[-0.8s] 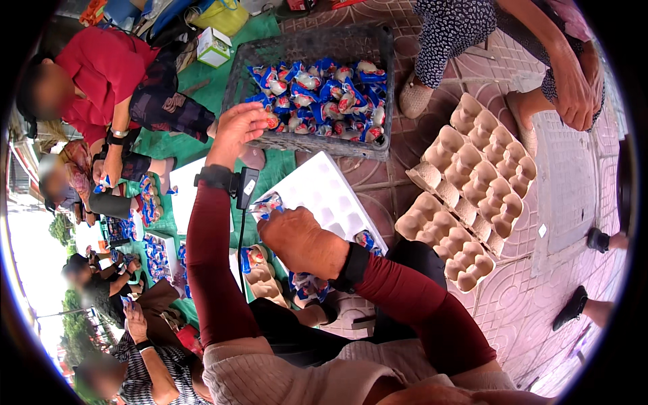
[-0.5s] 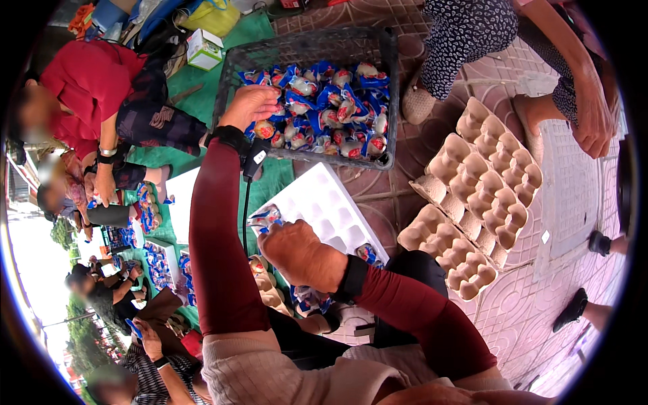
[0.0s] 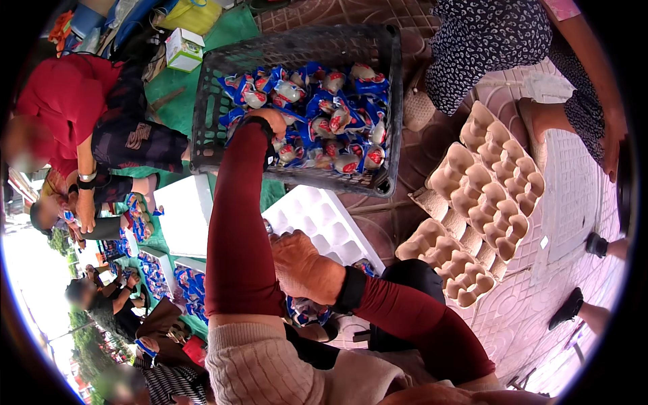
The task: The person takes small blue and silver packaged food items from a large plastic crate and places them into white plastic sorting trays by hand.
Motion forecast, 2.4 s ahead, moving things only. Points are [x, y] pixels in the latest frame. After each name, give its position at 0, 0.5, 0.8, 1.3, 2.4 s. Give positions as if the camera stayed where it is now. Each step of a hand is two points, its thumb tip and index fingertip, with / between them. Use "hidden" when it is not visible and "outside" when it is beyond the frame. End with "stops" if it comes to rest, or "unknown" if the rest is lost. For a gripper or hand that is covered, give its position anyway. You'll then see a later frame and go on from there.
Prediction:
blue and silver food packet: hidden hidden [282, 136] [227, 235] [282, 277]
left hand: [281, 138]/[273, 135] [291, 146]/[284, 144] [288, 138]/[293, 125] [221, 224]/[230, 209] [289, 277]/[282, 271]
right hand: [284, 275]/[275, 257] [274, 277]/[269, 263] [280, 275]/[265, 256] [259, 298]/[244, 278] [290, 334]/[282, 329]

